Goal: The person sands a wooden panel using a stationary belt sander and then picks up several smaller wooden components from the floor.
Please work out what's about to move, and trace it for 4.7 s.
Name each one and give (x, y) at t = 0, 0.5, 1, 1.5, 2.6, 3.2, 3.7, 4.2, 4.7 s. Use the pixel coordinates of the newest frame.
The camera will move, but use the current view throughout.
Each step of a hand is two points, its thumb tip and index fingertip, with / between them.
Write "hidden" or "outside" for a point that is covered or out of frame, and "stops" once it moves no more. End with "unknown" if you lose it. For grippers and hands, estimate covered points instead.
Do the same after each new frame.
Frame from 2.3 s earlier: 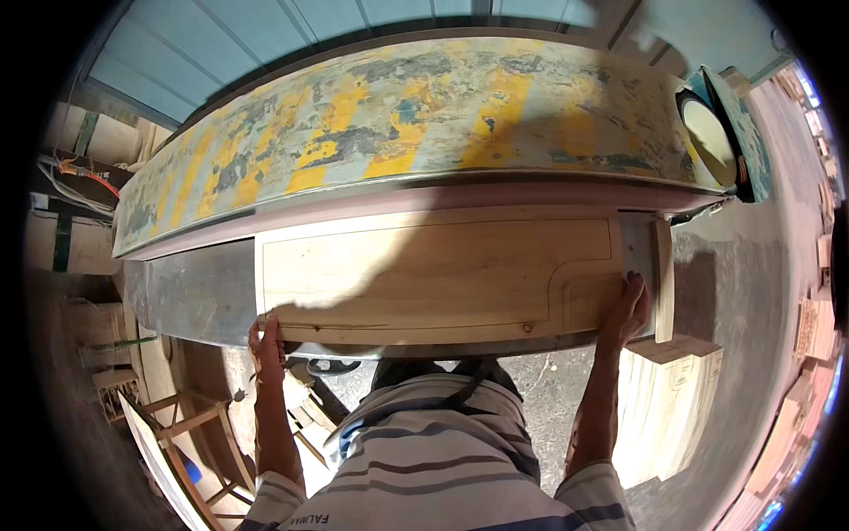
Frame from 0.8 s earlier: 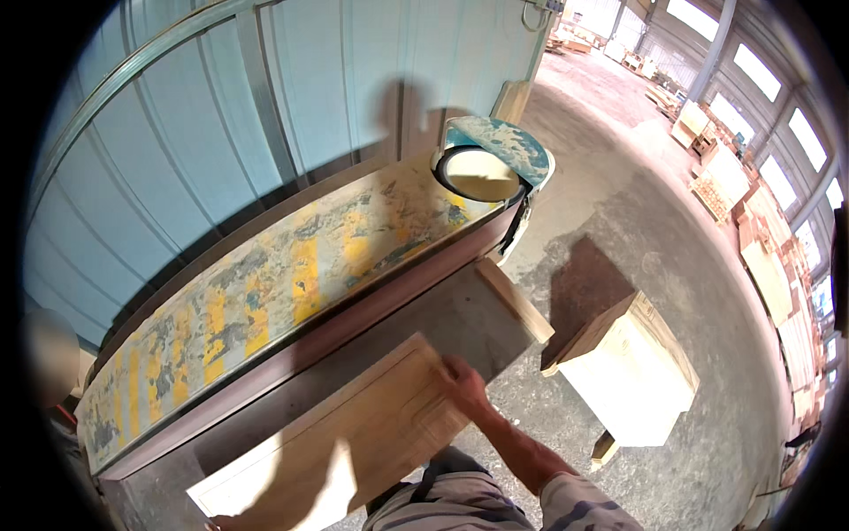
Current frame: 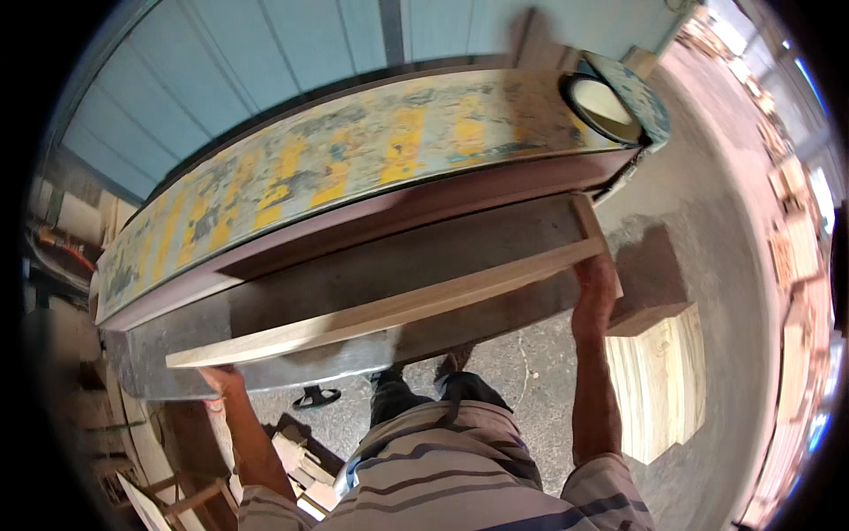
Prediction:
large light wooden panel: (391, 313) (359, 326) (385, 334) (452, 389) (486, 362) (459, 350) (417, 343) (401, 335) (412, 315)
left hand: (197, 354)/(204, 341) (209, 393)/(219, 381) (174, 366)/(179, 352) (263, 364)/(233, 349) (356, 300)/(345, 264) (322, 314)/(310, 280) (257, 395)/(235, 363) (262, 400)/(231, 369) (258, 384)/(230, 361)
right hand: (595, 266)/(584, 254) (609, 246)/(595, 231) (590, 251)/(578, 238) (587, 334)/(583, 318) (532, 329)/(531, 323) (530, 317)/(529, 314) (538, 328)/(542, 325) (530, 311)/(543, 306) (515, 291)/(529, 285)

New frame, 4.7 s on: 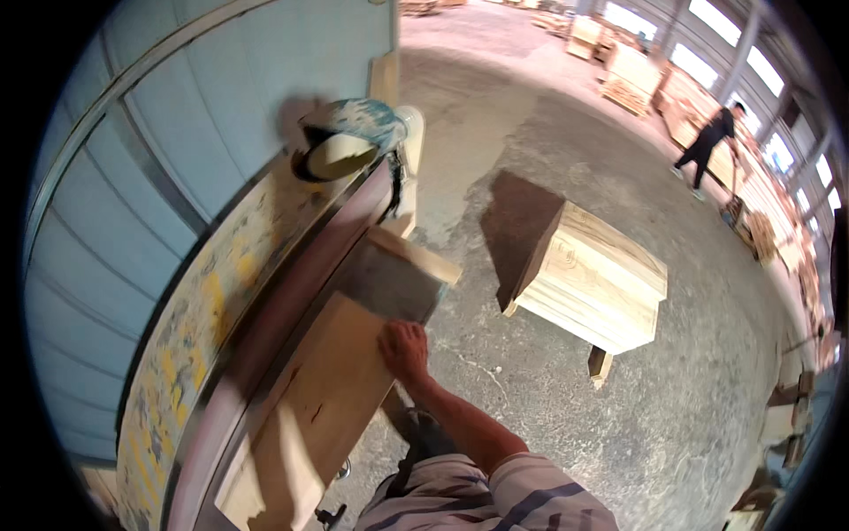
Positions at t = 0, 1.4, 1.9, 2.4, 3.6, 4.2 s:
large light wooden panel: (308, 418) (348, 399) (332, 393) (369, 421) hidden hidden
left hand: outside (349, 437)/(330, 414) (324, 425)/(309, 398) (511, 492)/(499, 467) (637, 390)/(627, 392) (677, 358)/(668, 361)
right hand: (384, 339)/(390, 326) (435, 435)/(435, 428) (496, 469)/(495, 463) (580, 490)/(578, 487) (659, 477)/(654, 479) (716, 393)/(712, 395)

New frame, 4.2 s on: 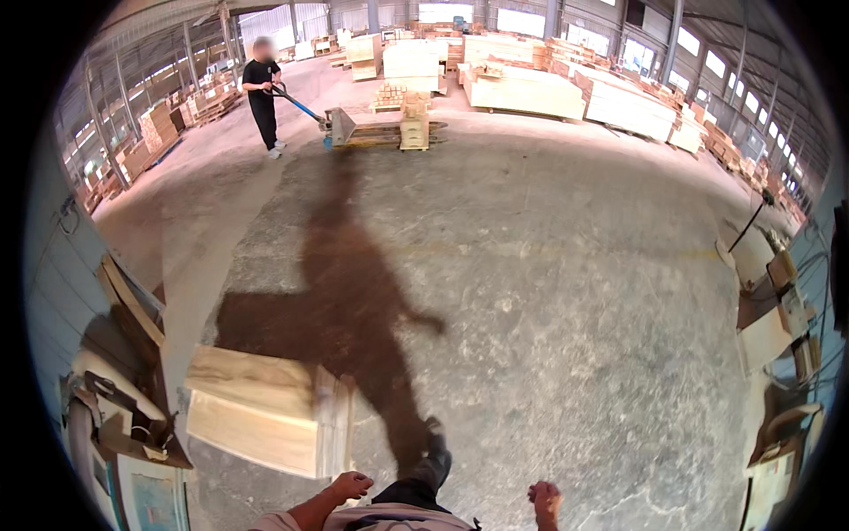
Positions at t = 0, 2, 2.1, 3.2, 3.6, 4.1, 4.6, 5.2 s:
left hand: (373, 482)/(370, 484) (361, 221)/(362, 224) (365, 221)/(365, 224) (352, 195)/(351, 197) (337, 209)/(339, 210) (291, 223)/(297, 227) (246, 275)/(252, 274) (172, 327)/(176, 327)
right hand: (541, 483)/(536, 485) (451, 151)/(451, 155) (445, 127)/(446, 130) (350, 133)/(353, 137) (329, 160)/(330, 163) (313, 186)/(315, 186) (218, 227)/(221, 229) (211, 257)/(215, 258)

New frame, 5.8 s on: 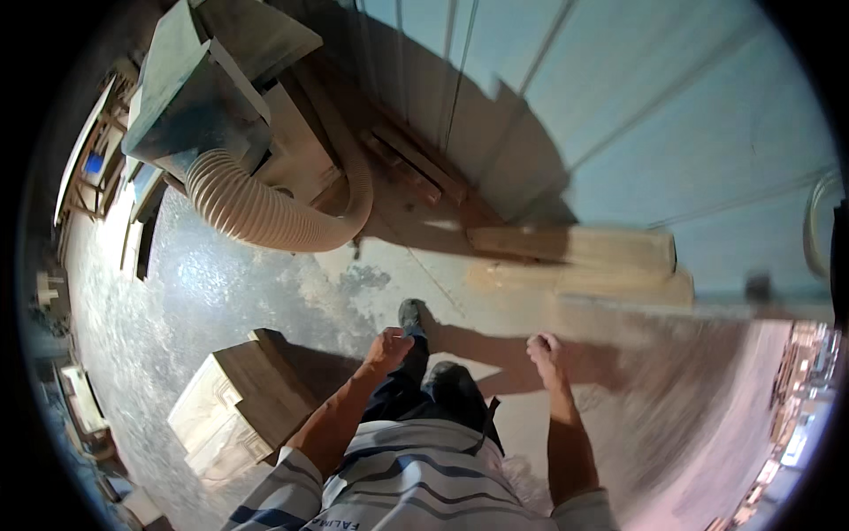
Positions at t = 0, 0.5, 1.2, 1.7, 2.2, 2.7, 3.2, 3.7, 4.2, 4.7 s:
layered wooden beam: (402, 167) (402, 167) (416, 175) (405, 178) (429, 196) (441, 357) (464, 465) (551, 517) (585, 519) outside
long wooden beam: (423, 162) (423, 162) (436, 167) (431, 167) (470, 196) (467, 261) (433, 356) (403, 426) (440, 530) outside
left hand: (409, 343)/(407, 338) (428, 251)/(420, 257) (447, 196)/(425, 204) (437, 204)/(419, 207) (434, 229)/(444, 241) (455, 346)/(462, 333) (469, 465)/(464, 451) (556, 505)/(545, 501) (594, 508)/(582, 507) outside
right hand: (533, 339)/(533, 334) (499, 245)/(502, 246) (466, 208)/(473, 192) (456, 205)/(466, 196) (471, 206)/(481, 210) (436, 253)/(437, 251) (434, 401)/(432, 392) (397, 421)/(399, 410) outside outside

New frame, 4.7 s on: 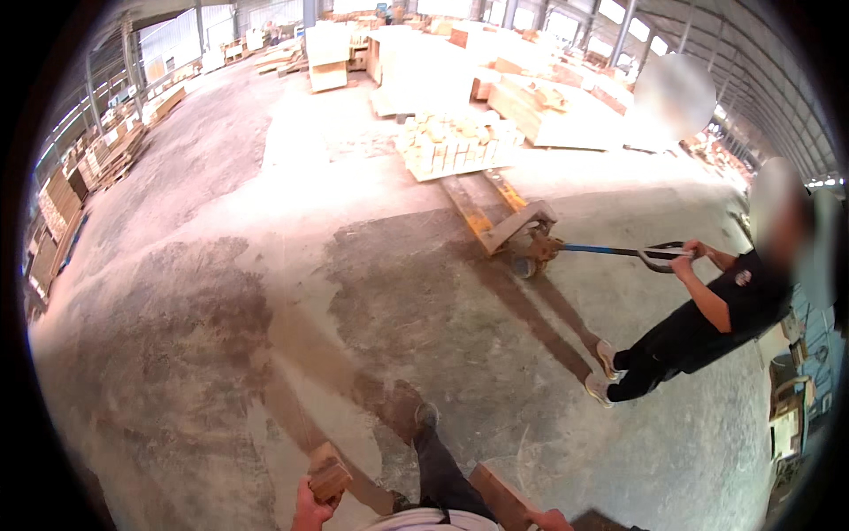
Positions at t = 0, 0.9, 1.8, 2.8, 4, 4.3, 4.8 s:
layered wooden beam: (328, 471) (336, 272) (339, 170) (341, 134) (337, 116) (330, 91) (320, 108)
long wooden beam: (504, 499) (480, 316) (436, 198) (408, 177) (382, 197) (368, 183) (342, 189)
left hand: (307, 477)/(325, 475) (321, 269)/(330, 278) (326, 166)/(332, 173) (332, 128)/(336, 135) (329, 110)/(335, 116) (323, 91)/(326, 95) (309, 103)/(313, 108)
right hand: (526, 515)/(531, 521) (495, 322)/(513, 335) (445, 195)/(460, 206) (410, 173)/(422, 184) (378, 193)/(387, 205) (359, 181)/(364, 193) (331, 187)/(333, 199)

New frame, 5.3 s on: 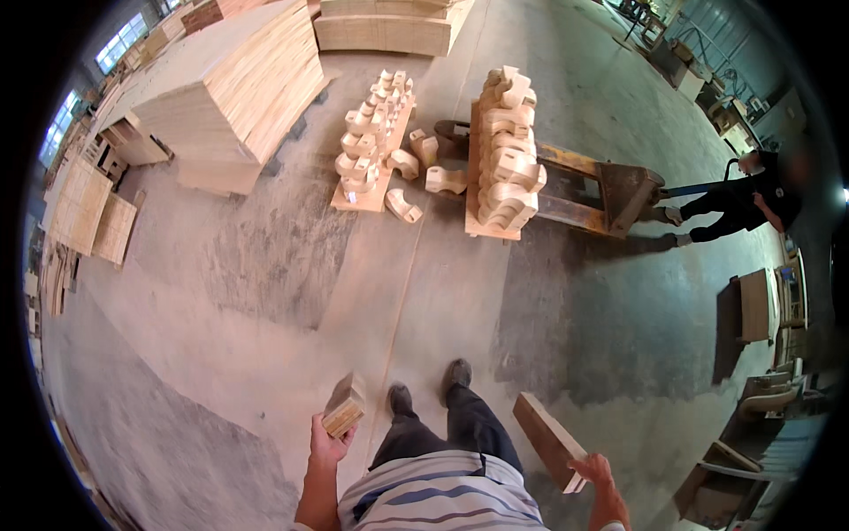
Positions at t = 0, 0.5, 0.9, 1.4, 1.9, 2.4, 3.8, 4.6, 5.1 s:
layered wooden beam: (345, 405) (266, 411) (213, 428) (189, 416) (176, 393) (191, 370) stops
long wooden beam: (550, 442) (474, 475) (413, 498) (353, 523) (305, 516) (289, 478) (297, 474) stops
left hand: (321, 410)/(339, 410) (245, 419)/(262, 419) (194, 430)/(209, 433) (175, 421)/(190, 423) (168, 400)/(175, 398) (183, 388)/(186, 379) (178, 372)/(189, 377) stops
right hand: (570, 464)/(583, 464) (488, 510)/(503, 506) (424, 529)/(439, 528) outside outside (285, 497)/(303, 510) (291, 496)/(311, 508) stops

